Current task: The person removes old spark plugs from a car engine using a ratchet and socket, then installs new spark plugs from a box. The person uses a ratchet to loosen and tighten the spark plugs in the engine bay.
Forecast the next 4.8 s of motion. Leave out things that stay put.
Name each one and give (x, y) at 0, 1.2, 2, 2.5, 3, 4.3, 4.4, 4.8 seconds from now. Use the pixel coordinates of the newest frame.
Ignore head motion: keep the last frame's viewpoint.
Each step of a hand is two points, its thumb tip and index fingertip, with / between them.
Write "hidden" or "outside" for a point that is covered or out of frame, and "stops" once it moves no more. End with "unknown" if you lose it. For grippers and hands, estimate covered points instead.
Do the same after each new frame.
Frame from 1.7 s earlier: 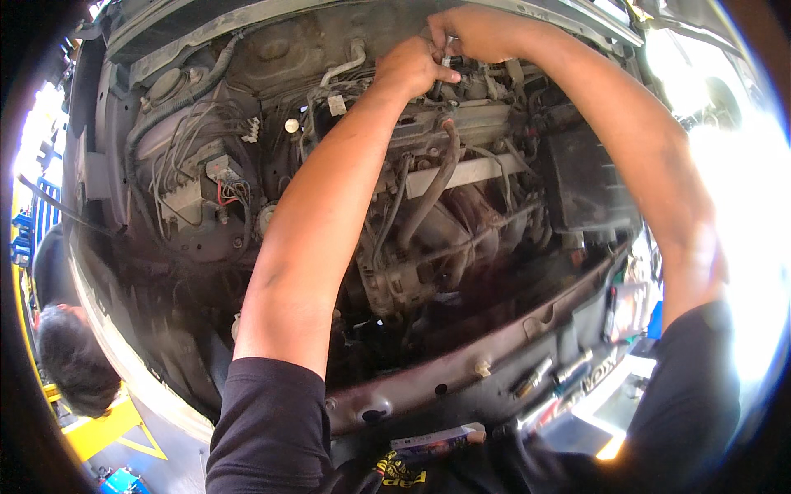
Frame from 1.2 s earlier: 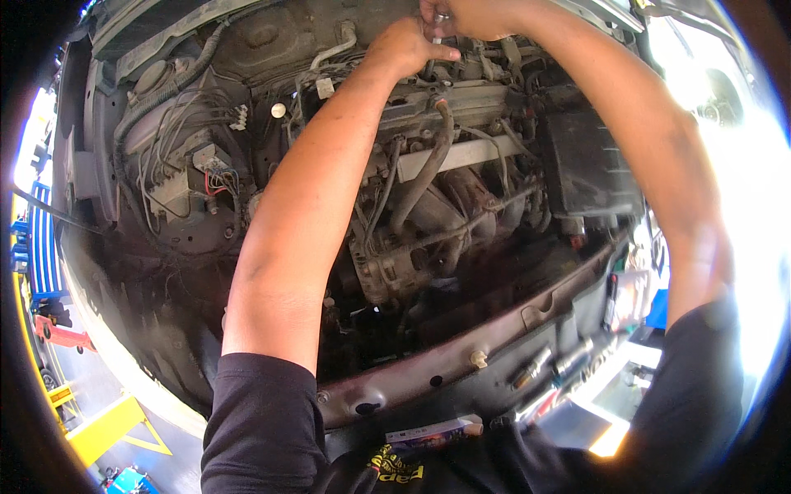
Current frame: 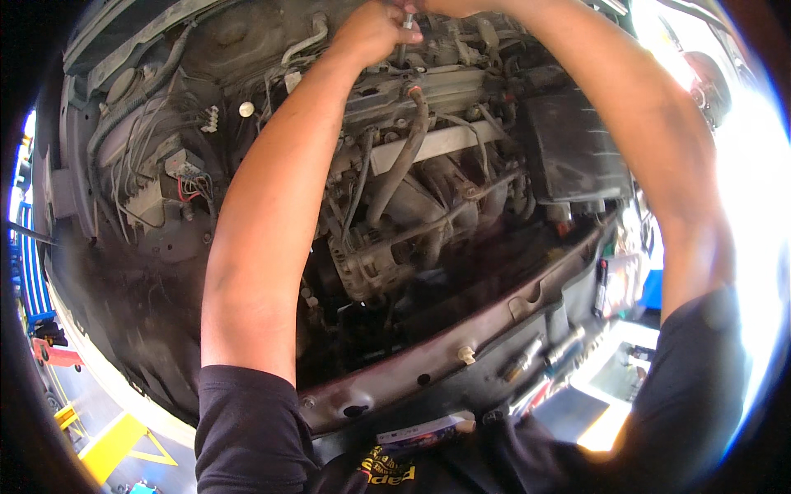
right hand: (415, 7)/(411, 3) (418, 9)/(414, 10) (440, 16)/(430, 12) (424, 5)/(423, 4) (429, 3)/(428, 5) (412, 10)/(431, 10) (417, 12)/(425, 11) (413, 7)/(409, 3)

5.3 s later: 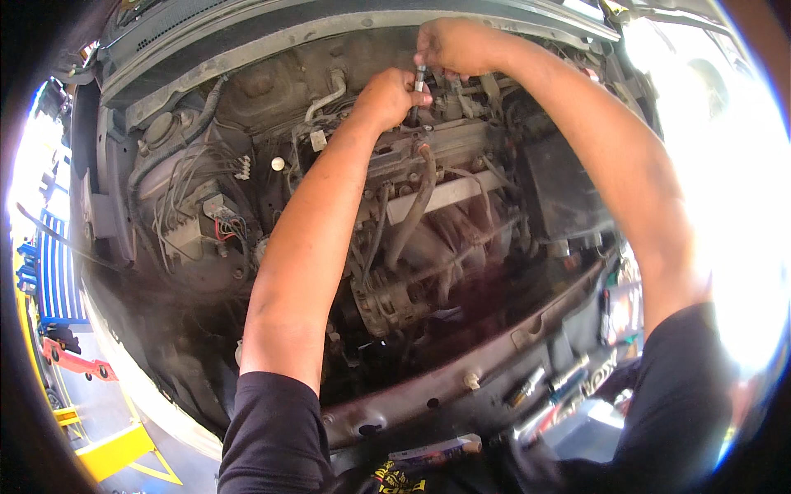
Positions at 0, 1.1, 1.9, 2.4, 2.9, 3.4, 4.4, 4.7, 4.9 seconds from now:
long chrome extension with spark plug socket: (419, 82) (665, 202) (540, 470) (638, 350) (640, 344) (632, 408) (626, 417) (631, 419) (631, 423)
old spark plug with brown threads: hidden (550, 132) (510, 460) (649, 301) (651, 288) (654, 394) (654, 362) (651, 367) (641, 379)
left hand: (430, 101)/(421, 91) (642, 213)/(617, 122) outside/(540, 470) outside outside (659, 410)/(650, 372) (651, 365)/(656, 359) (646, 370)/(652, 368) (637, 383)/(641, 387)
right hand: (434, 62)/(433, 59) (716, 238)/(705, 222) (548, 465)/(527, 465) (635, 384)/(617, 381) (640, 373)/(621, 372) (619, 423)/(608, 416) (533, 415)/(518, 415) (547, 416)/(533, 410) (560, 416)/(540, 419)

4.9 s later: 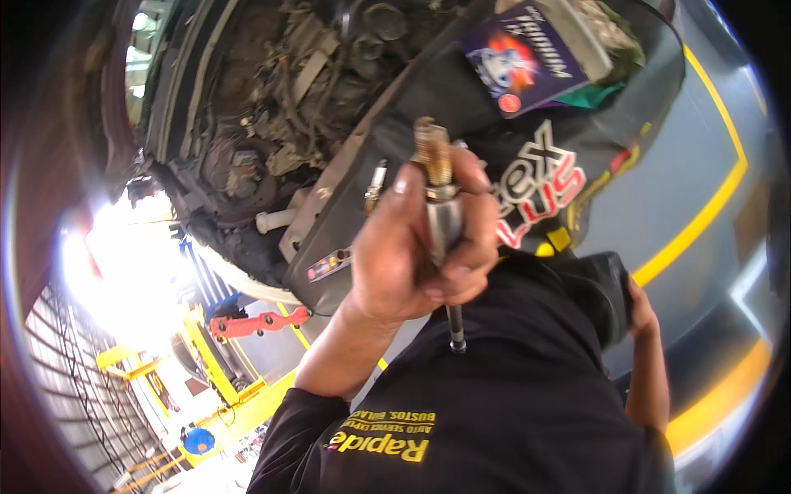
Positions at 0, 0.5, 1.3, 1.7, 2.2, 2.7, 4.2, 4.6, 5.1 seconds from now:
long chrome extension with spark plug socket: (450, 262) (417, 299) (395, 300) (319, 287) (365, 241) (554, 195) (531, 156) (521, 138) (440, 121)
old spark plug with brown threads: (434, 151) (490, 232) (458, 237) (313, 170) (276, 153) (393, 124) (382, 191) (395, 181) (384, 169)
left hand: (383, 159)/(478, 174) (466, 225)/(509, 259) (438, 229)/(481, 254) (306, 175)/(379, 178) (264, 170)/(294, 143) (391, 118)/(403, 117) (403, 165)/(382, 179) (405, 152)/(390, 165) (374, 143)/(368, 150)
right hand: (628, 271)/(605, 274) (636, 283)/(611, 282) (632, 278)/(608, 280) (614, 281)/(608, 269) (447, 244)/(445, 251) (587, 223)/(583, 223) (580, 183)/(571, 181) (575, 175)/(568, 168) (517, 145)/(494, 112)

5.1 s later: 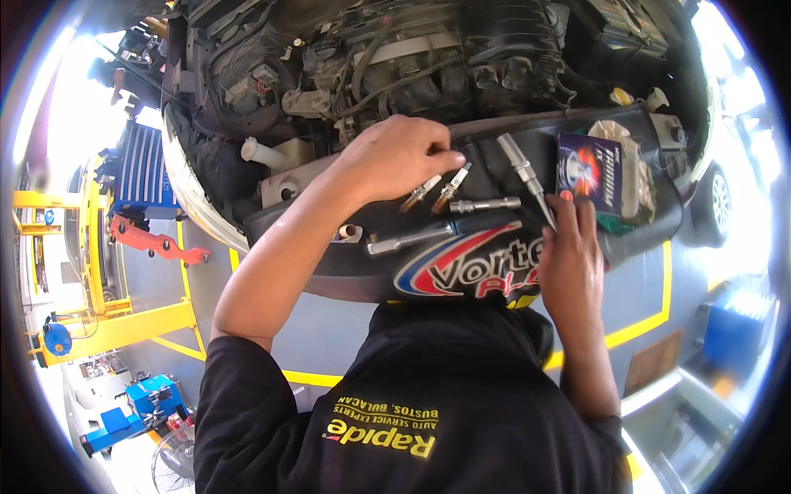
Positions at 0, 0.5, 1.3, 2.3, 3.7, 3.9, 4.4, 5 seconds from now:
long chrome extension with spark plug socket: (535, 189) (546, 237) stops
small purple spark plug carton: hidden hidden hidden (631, 197) (477, 196) (480, 182) (486, 199) (599, 165)
left hand: (458, 162)/(436, 160) (459, 145)/(458, 139) (571, 215)/(603, 137) (563, 210)/(597, 141) (450, 177)/(466, 161) (448, 161)/(463, 143) (456, 152)/(472, 152) (635, 172)/(627, 151)
right hand: (556, 232)/(558, 203) (609, 223)/(620, 191) (623, 201)/(618, 180) (633, 211)/(631, 184) (535, 229)/(544, 198) (535, 218)/(546, 190) (527, 236)/(547, 225) (592, 214)/(587, 187)

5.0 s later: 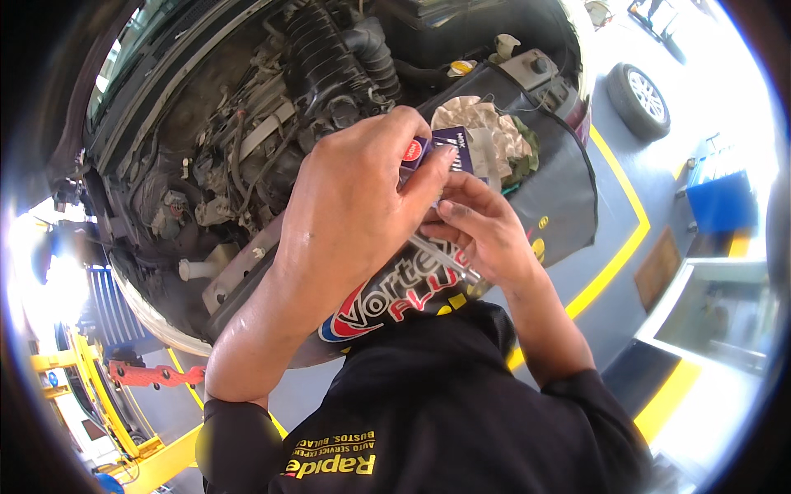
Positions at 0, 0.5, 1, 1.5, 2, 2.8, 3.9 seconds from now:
large purple NGK Iridium box: (455, 153) (455, 153) (455, 153) (455, 153) (455, 153) (444, 173) (413, 178)
small purple spark plug carton: (418, 163) (438, 175) (433, 168) (479, 121) (498, 140) (490, 161) hidden
new silver spark plug: hidden (491, 176) (484, 181) (553, 162) (537, 157) (510, 150) (248, 300)
left hand: (437, 153)/(420, 140) (424, 167)/(417, 158) (412, 151)/(405, 149) (484, 124)/(474, 90) (492, 123)/(472, 116) (438, 208)/(421, 136) (233, 311)/(233, 295)
right hand: (447, 205)/(436, 182) (503, 174)/(497, 167) (489, 194)/(484, 175) (557, 175)/(551, 160) (509, 166)/(525, 140) (503, 170)/(501, 142) (525, 108)/(523, 96)

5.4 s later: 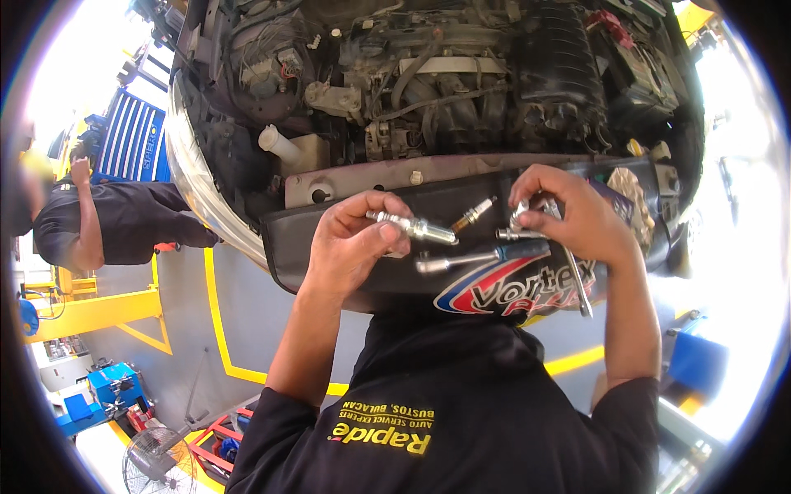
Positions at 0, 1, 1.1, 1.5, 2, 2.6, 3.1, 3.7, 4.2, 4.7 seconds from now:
old spark plug with brown threads: (522, 212) (498, 242) (499, 241) (500, 235) (501, 230) (512, 227) (508, 192) (510, 202) stops
short chrome socket extension: (522, 233) (522, 233) (522, 233) (522, 233) (522, 233) (522, 233) (522, 233) (524, 234) (524, 233) (557, 211)
new silver spark plug: (414, 227) (474, 242) (475, 241) (476, 234) (476, 231) (476, 225) (414, 198) (415, 193) (435, 182) (451, 184)
left hand: (391, 229)/(396, 209) (478, 219)/(479, 214) (479, 217)/(481, 213) (479, 209)/(482, 208) (479, 204)/(480, 202) (474, 198)/(482, 185) (409, 175)/(426, 177) (424, 188)/(425, 179) (443, 174)/(447, 166) (463, 166)/(464, 164)
right hand: (525, 215)/(528, 200) (492, 227)/(495, 213) (492, 223)/(495, 210) (495, 216)/(496, 206) (495, 213)/(494, 204) (497, 211)/(501, 204) (504, 176)/(513, 160) (554, 233)/(548, 223) (554, 232)/(550, 221) (573, 208)/(574, 192)

